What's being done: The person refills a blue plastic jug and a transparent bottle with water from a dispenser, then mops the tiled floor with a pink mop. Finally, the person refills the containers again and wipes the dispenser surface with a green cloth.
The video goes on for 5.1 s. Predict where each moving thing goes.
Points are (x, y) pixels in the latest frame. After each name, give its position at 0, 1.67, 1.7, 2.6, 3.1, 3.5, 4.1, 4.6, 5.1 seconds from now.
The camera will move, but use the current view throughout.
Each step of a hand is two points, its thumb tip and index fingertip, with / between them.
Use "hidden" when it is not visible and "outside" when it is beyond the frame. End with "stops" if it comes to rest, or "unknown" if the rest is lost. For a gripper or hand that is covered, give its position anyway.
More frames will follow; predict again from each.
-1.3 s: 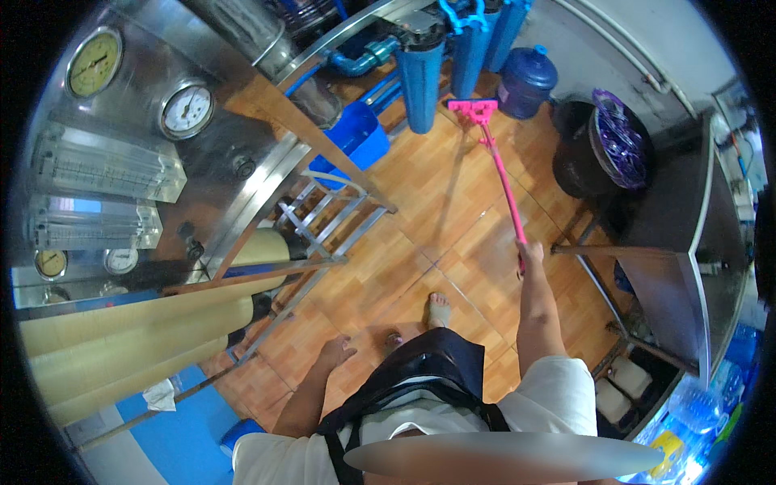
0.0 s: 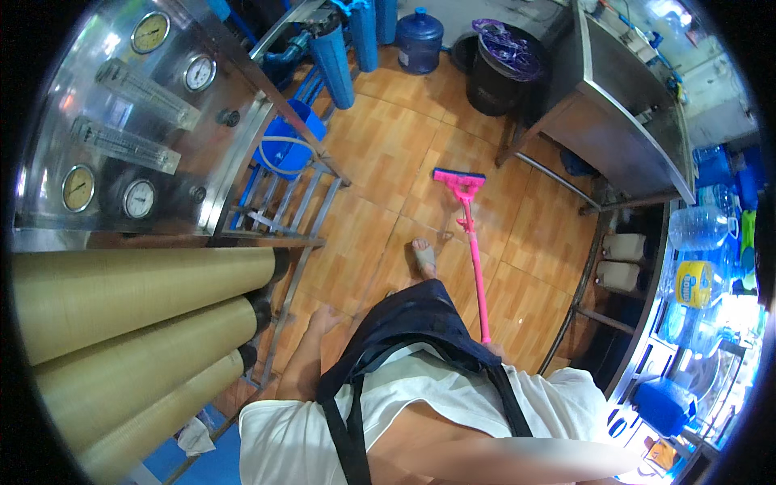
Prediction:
pink sponge mop: (474, 249) (415, 101) (411, 99) (475, 312) (483, 274) (493, 160) (514, 317) (515, 386) (524, 347)
left hand: (341, 319)/(333, 311) (357, 287)/(345, 280) (356, 288)/(344, 282) (357, 341)/(346, 330) (357, 349)/(347, 341) (388, 331)/(376, 320) (386, 347)/(376, 336) (389, 376)/(382, 363) (408, 368)/(400, 355)
right hand: (478, 337)/(480, 341) (453, 155)/(455, 154) (441, 145)/(442, 144) (520, 401)/(523, 398) (496, 354)/(502, 359) (502, 197)/(503, 200) (527, 398)/(532, 387) (505, 465)/(503, 458) (506, 414)/(507, 417)

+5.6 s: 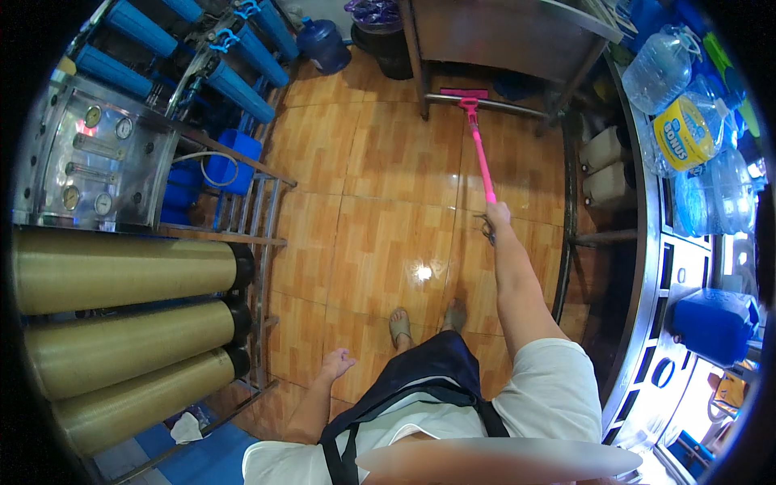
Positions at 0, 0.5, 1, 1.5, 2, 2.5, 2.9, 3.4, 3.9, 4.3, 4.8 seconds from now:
pink sponge mop: (480, 152) (499, 324) (530, 207) (533, 280) (512, 369) (565, 234) (566, 266) (504, 425) (498, 398) (456, 255) (412, 252)
left hand: (355, 361)/(346, 352) (361, 328)/(354, 316) (364, 343)/(355, 331) (365, 344)/(358, 329) (353, 379)/(345, 367) (404, 353)/(395, 338) (420, 377)/(416, 360) (370, 396)/(364, 383) (362, 395)/(357, 383) (343, 386)/(334, 375) (342, 396)/(335, 386)
right hand: (488, 204)/(488, 215) (491, 433)/(496, 435) (533, 265)/(536, 273) (529, 368)/(532, 371) (491, 455)/(492, 458) (561, 287)/(561, 291) (560, 331)/(563, 333) outside (497, 478)/(500, 478) (495, 335)/(503, 335) (430, 314)/(435, 305)

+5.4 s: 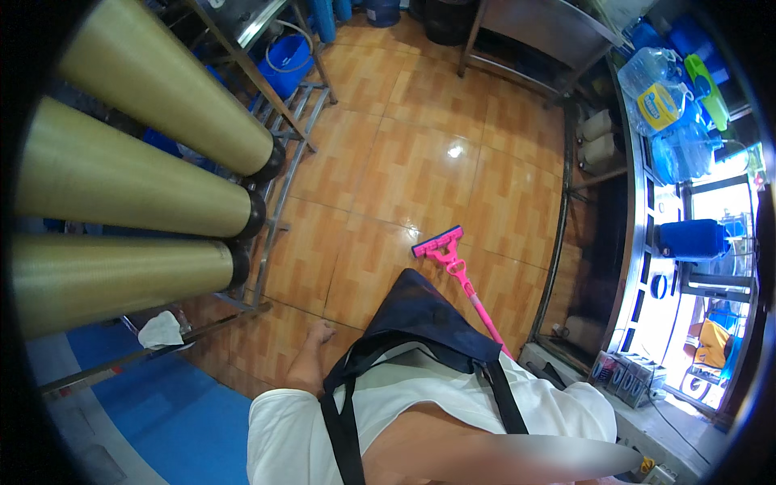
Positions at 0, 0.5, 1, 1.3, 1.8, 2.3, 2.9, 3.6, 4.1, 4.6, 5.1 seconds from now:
pink sponge mop: (474, 299) (413, 164) (350, 120) (340, 222) (312, 232) (421, 332) (451, 347) (414, 136) (475, 222) (496, 373) (519, 296)
left hand: (336, 330)/(330, 328) (320, 284)/(317, 281) (302, 312)/(301, 313) (298, 327)/(295, 325) (285, 365)/(282, 363) (322, 370)/(318, 363) (341, 369)/(335, 361) (315, 288)/(307, 281) (344, 296)/(337, 288) (395, 328)/(388, 318) (401, 317)/(393, 305)
right hand: (525, 366)/(531, 363) (440, 227)/(449, 231) (344, 154)/(345, 153) (362, 288)/(364, 269) (342, 277)/(344, 270) (468, 409)/(473, 399) (486, 425)/(493, 428) (420, 164)/(422, 168) (489, 291)/(492, 297) (497, 460)/(497, 464) (515, 363)/(517, 368)

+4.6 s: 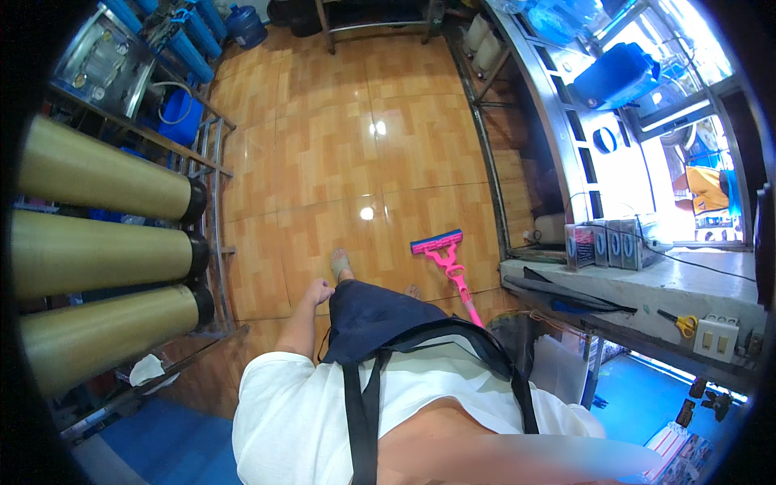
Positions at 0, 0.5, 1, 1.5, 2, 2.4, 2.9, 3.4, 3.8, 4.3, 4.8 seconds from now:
pink sponge mop: (467, 299) (440, 207) (419, 81) (483, 184) (493, 326) (471, 325) (333, 288) (286, 324) (432, 300) (547, 289) (451, 305)
left hand: (335, 290)/(328, 284) (334, 277)/(325, 270) (300, 224)/(291, 220) (335, 226)/(329, 219) (368, 278)/(362, 267) (332, 299)/(326, 291) (275, 375)/(272, 376) (285, 370)/(282, 368) (311, 364)/(306, 359) (333, 357)/(326, 351) (334, 310)/(329, 302)
right hand: (511, 392)/(516, 396) (471, 277)/(477, 282) (424, 108)/(425, 111) (500, 253)/(501, 260) (510, 424)/(512, 421) (523, 410)/(527, 403) (418, 309)/(418, 303) (333, 326)/(337, 322) (525, 306)/(532, 291) (600, 279)/(604, 265) (474, 283)/(475, 273)

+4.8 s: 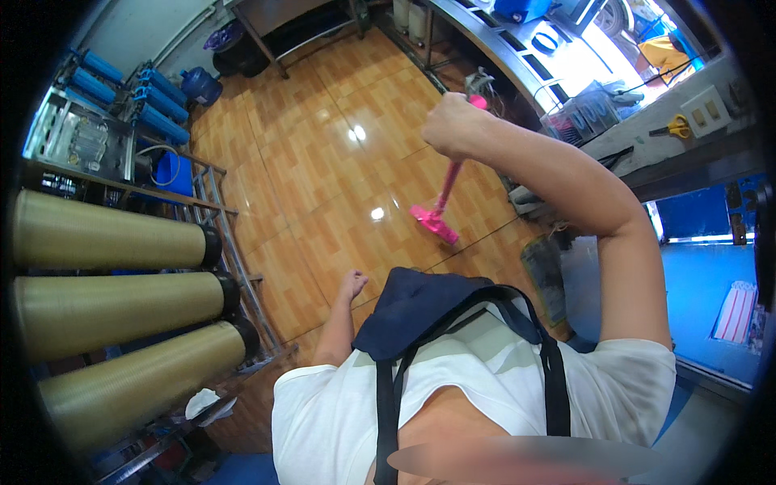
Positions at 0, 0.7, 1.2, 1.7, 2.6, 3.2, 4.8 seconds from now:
pink sponge mop: (450, 179) (430, 226) (516, 285) (553, 193) (509, 164) (522, 170) (648, 323)
metal-framed glass door: (685, 273) (685, 273) (685, 273) (685, 273) (685, 275) (610, 387) (616, 438)
left hand: (367, 278)/(360, 275) (342, 290)/(336, 288) (420, 231)/(415, 223) (558, 197)/(562, 193) (515, 145)/(508, 149) (537, 170)/(539, 159) (629, 267)/(627, 264)
right hand: (459, 150)/(456, 143) (499, 223)/(509, 218) (540, 367)/(544, 368) (598, 191)/(578, 199) (583, 239)/(596, 231) (524, 336)/(536, 330) unknown

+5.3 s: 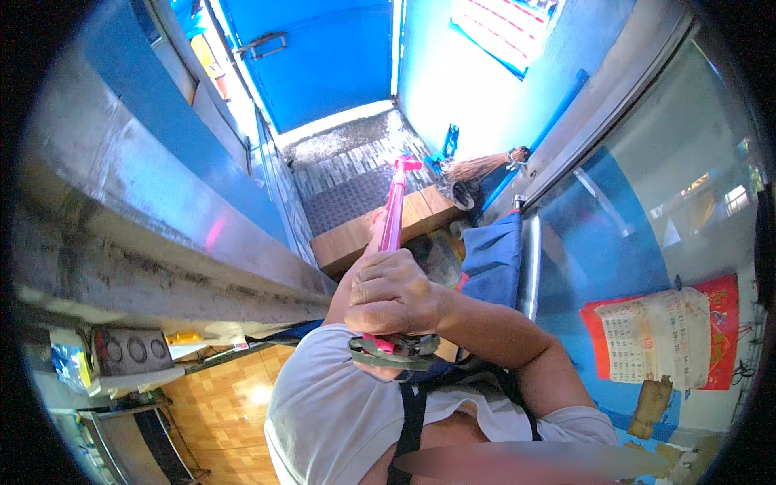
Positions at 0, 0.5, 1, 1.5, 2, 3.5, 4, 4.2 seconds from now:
pink sponge mop: (393, 212) (379, 217) (346, 243) (377, 232) (472, 329) (288, 456) (333, 428) (356, 429)
metal-framed glass door: (618, 242) (618, 242) (618, 242) (618, 242) (618, 242) (430, 246) (397, 257) (397, 257)
left hand: (379, 206)/(377, 211) (366, 206)/(364, 211) (346, 225)/(344, 228) (365, 231)/(361, 233) (400, 278)/(398, 277) (288, 448)/(289, 451) (345, 416)/(335, 419) (376, 413)/(362, 408)
right hand: (359, 356)/(358, 323) (370, 309)/(364, 278) (362, 324)/(365, 303) (392, 359)/(400, 344) unknown

